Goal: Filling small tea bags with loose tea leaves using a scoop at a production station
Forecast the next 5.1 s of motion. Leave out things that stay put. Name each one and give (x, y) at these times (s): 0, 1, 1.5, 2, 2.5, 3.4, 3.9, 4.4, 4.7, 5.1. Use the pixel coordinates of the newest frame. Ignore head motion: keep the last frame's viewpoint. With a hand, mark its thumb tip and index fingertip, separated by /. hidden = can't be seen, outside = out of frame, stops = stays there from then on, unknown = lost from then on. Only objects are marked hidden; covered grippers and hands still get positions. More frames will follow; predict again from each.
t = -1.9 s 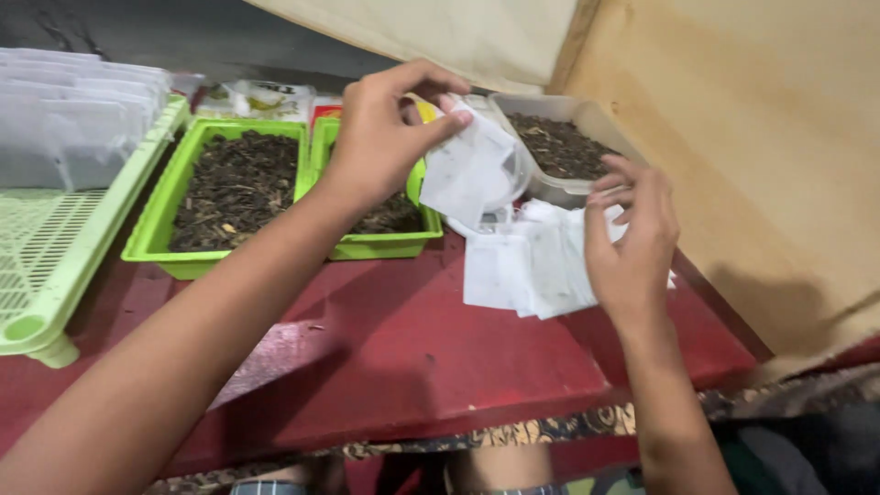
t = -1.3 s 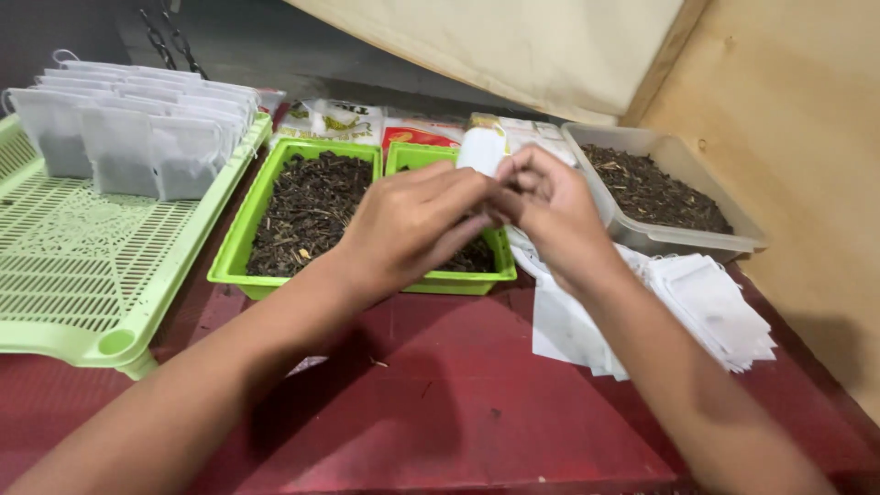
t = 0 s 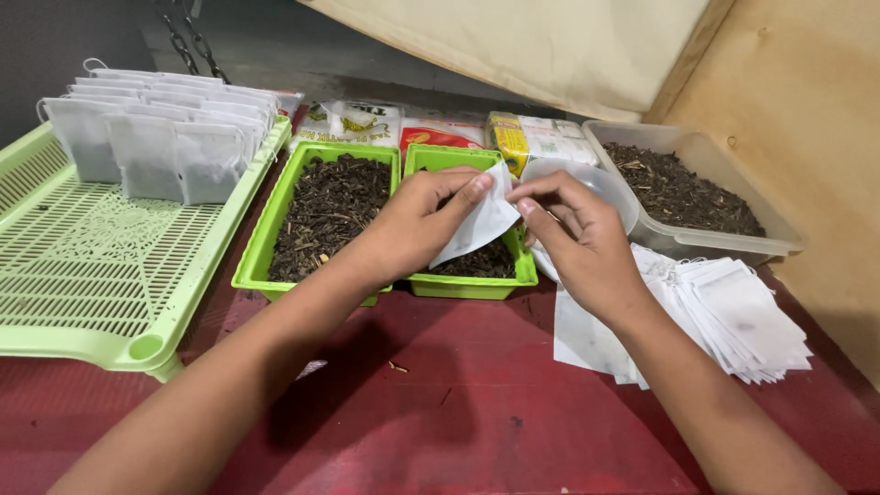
white drawstring tea bag: (478, 216) (498, 216) (505, 222) (507, 228) (476, 181) (459, 184) (454, 174) (411, 135) (409, 145) (435, 151)
left hand: (486, 181)/(503, 210) (522, 277)/(524, 153) (496, 176)/(484, 133) (526, 271)/(522, 194) (496, 208)/(489, 139) (493, 187)/(468, 148) (479, 186)/(455, 147) (437, 132)/(405, 110) (418, 116)/(392, 107) (412, 140)/(406, 117)
right hand: (527, 205)/(512, 191) (522, 220)/(526, 206) (535, 217)/(526, 216) (517, 224)/(521, 215) (500, 180)/(493, 168) (480, 156)/(474, 175) (487, 163)/(483, 159) (463, 221)/(452, 188) (439, 184)/(459, 198) (468, 171)/(484, 202)

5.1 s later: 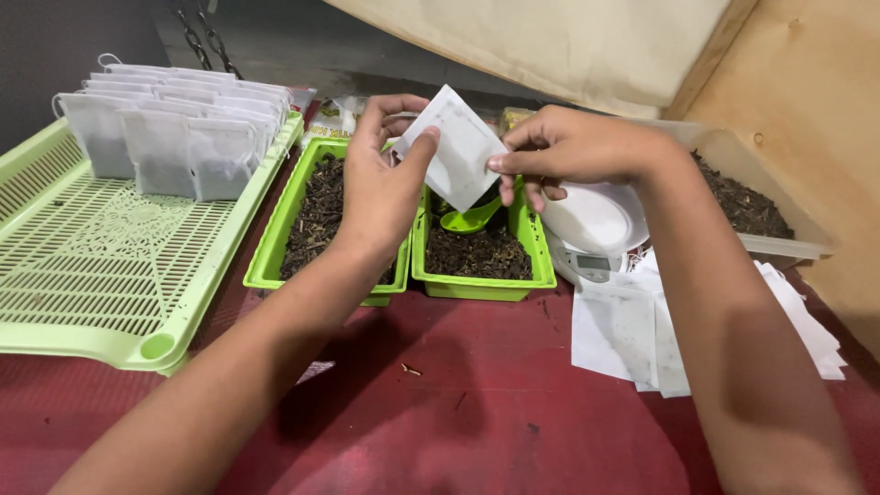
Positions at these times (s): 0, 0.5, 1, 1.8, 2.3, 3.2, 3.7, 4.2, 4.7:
white drawstring tea bag: (455, 147) (459, 177) (471, 178) (468, 187) (475, 170) (463, 184) (431, 171) (440, 170) (442, 170)
green plastic scoop: (467, 219) (467, 219) (467, 219) (467, 219) (467, 219) (480, 216) (470, 180) (489, 181) (481, 195)
left hand: (432, 135)/(425, 112) (457, 149)/(429, 118) (484, 168)/(451, 125) (473, 142)/(467, 123) (495, 152)/(485, 105) (498, 188)/(469, 146) (454, 132)/(444, 145) (469, 141)/(454, 139) (473, 144)/(457, 137)
right hand: (488, 168)/(504, 200) (506, 137)/(501, 110) (492, 156)/(489, 158) (501, 166)/(494, 172) (506, 156)/(487, 145) (516, 175)/(493, 157) (521, 158)/(497, 150) (523, 160)/(503, 152) (531, 154)/(513, 163)

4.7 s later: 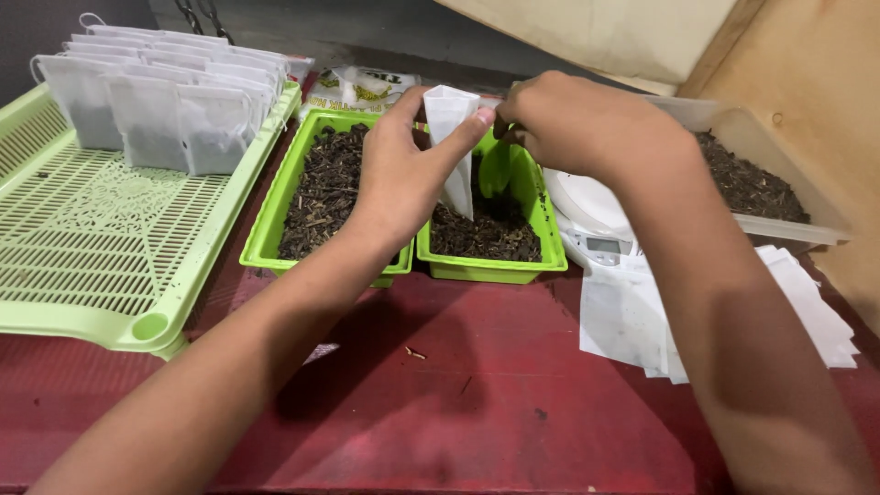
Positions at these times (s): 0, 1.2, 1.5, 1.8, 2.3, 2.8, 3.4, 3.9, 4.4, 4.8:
white drawstring tea bag: (452, 143) (450, 142) (450, 141) (449, 139) (448, 141) (447, 140) (443, 141) (443, 145) (462, 169) (474, 182)
green plastic scoop: (495, 170) (501, 197) (486, 141) (490, 135) (487, 177) (481, 194) (479, 196) (481, 198) (529, 150) (534, 140)
left hand: (488, 114)/(469, 107) (485, 108)/(464, 115) (484, 107)/(463, 114) (482, 107)/(460, 116) (483, 109)/(457, 117) (482, 110)/(454, 117) (474, 113)/(449, 82) (476, 114)/(453, 91) (505, 153)/(478, 155) (515, 184)/(488, 137)
right hand: (547, 128)/(527, 138) (552, 154)/(509, 165) (518, 114)/(507, 107) (544, 123)/(524, 108) (532, 154)/(504, 156) (531, 185)/(487, 200) (504, 190)/(486, 203) (523, 162)/(501, 175) (571, 121)/(553, 135) (573, 110)/(561, 125)

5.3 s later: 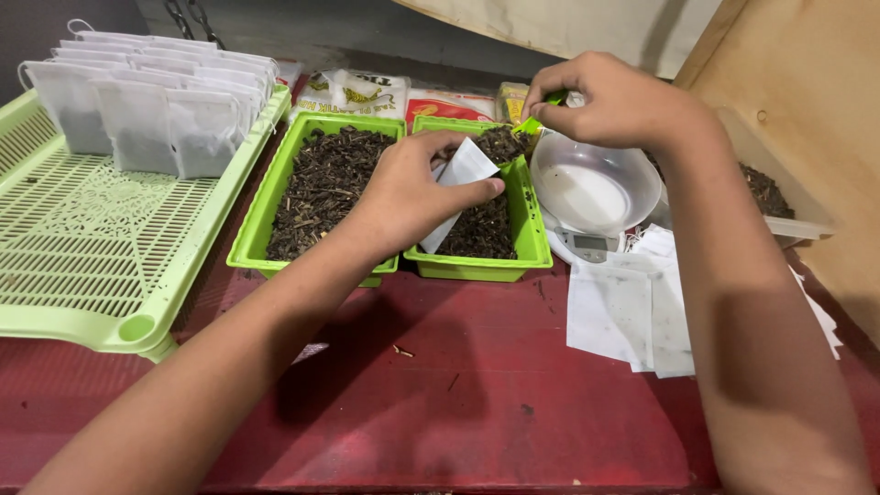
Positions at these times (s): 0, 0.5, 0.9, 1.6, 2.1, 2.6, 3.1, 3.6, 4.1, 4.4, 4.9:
white drawstring tea bag: (461, 188) (459, 183) (464, 178) (455, 161) (453, 150) (460, 154) (463, 159) (469, 178) (459, 173) (445, 172) (482, 186)
green plastic scoop: (507, 140) (490, 131) (498, 123) (478, 102) (472, 95) (467, 105) (485, 93) (519, 136) (566, 86) (498, 193) (511, 264)
left hand: (501, 186)/(485, 160) (499, 192)/(483, 132) (487, 185)/(463, 111) (485, 157)/(434, 85) (478, 146)/(457, 116) (484, 130)/(484, 121) (477, 134)/(466, 125) (487, 150)/(471, 148) (476, 136)/(448, 148) (487, 122)/(456, 131) (507, 151)/(496, 126)
right hand: (547, 112)/(532, 123) (524, 102)/(510, 110) (549, 92)/(544, 107) (509, 86)/(509, 83) (494, 72)/(512, 80) (492, 93)/(484, 82) (507, 87)/(515, 92) (532, 138)/(551, 129) (604, 110)/(589, 82) (510, 204)/(497, 194) (493, 194)/(485, 199)

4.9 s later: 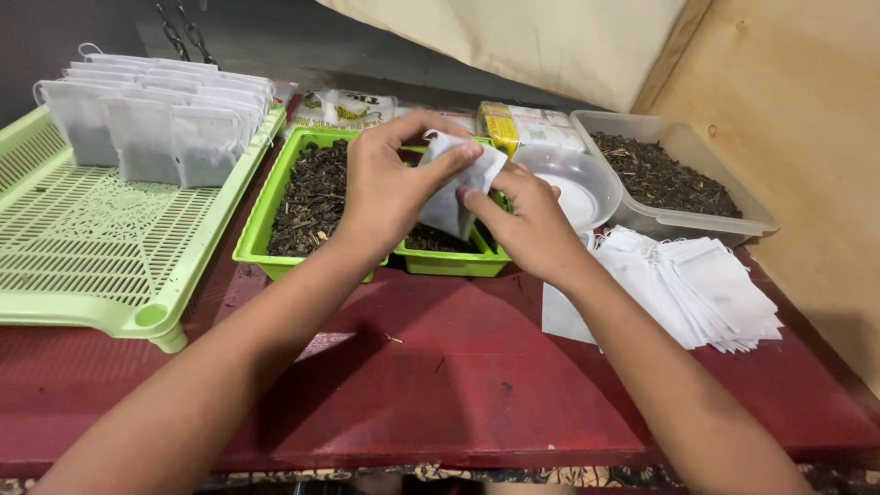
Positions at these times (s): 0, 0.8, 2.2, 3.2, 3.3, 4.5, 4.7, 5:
white drawstring tea bag: (458, 183) (448, 189) (461, 175) (455, 188) (455, 188) (475, 138) (476, 142) (472, 148)
left hand: (477, 151)/(467, 130) outside/(742, 443) (449, 159)/(457, 142) (442, 167)/(444, 151) (442, 164)/(443, 147) (463, 179)/(457, 153) (460, 197)/(457, 182) (459, 199)/(452, 189)
right hand: (467, 191)/(462, 196) (450, 201)/(485, 228) (492, 164)/(490, 166) (498, 166)/(486, 158) (498, 163)/(486, 155) (471, 183)/(469, 181) (473, 176)/(473, 177) (469, 182)/(471, 188)

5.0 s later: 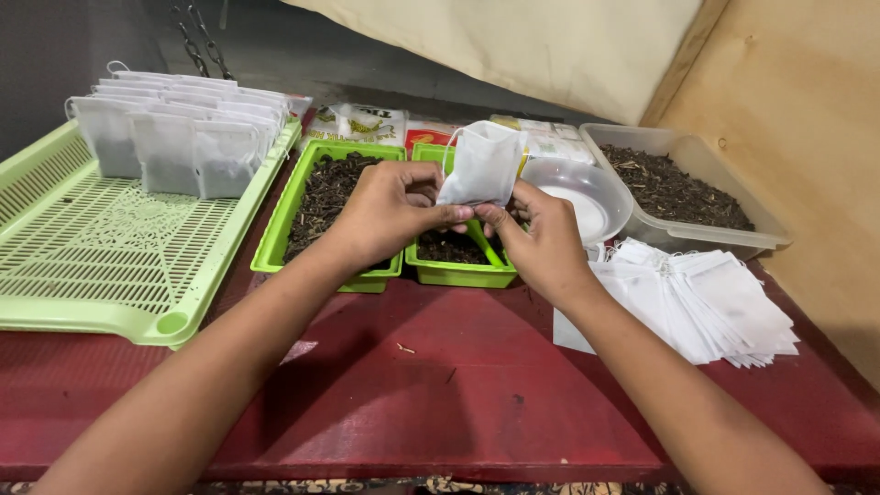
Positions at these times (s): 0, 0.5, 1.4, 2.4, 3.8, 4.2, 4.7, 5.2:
white drawstring tea bag: (481, 166) (486, 168) (478, 170) (472, 190) (583, 181) (582, 185) (568, 196) (568, 196)
left hand: (468, 216)/(462, 206) (472, 197)/(469, 192) (468, 204)/(472, 181) (468, 204)/(471, 179) (571, 165)/(570, 162) (574, 173)/(572, 173) (552, 150)/(544, 142) (543, 135)/(539, 154)
right hand: (479, 199)/(480, 205) (473, 206)/(481, 201) (484, 190)/(473, 189) (476, 191)/(472, 192) (603, 191)/(620, 179) (601, 200)/(613, 190) (660, 159)/(655, 164) (655, 182)/(654, 187)

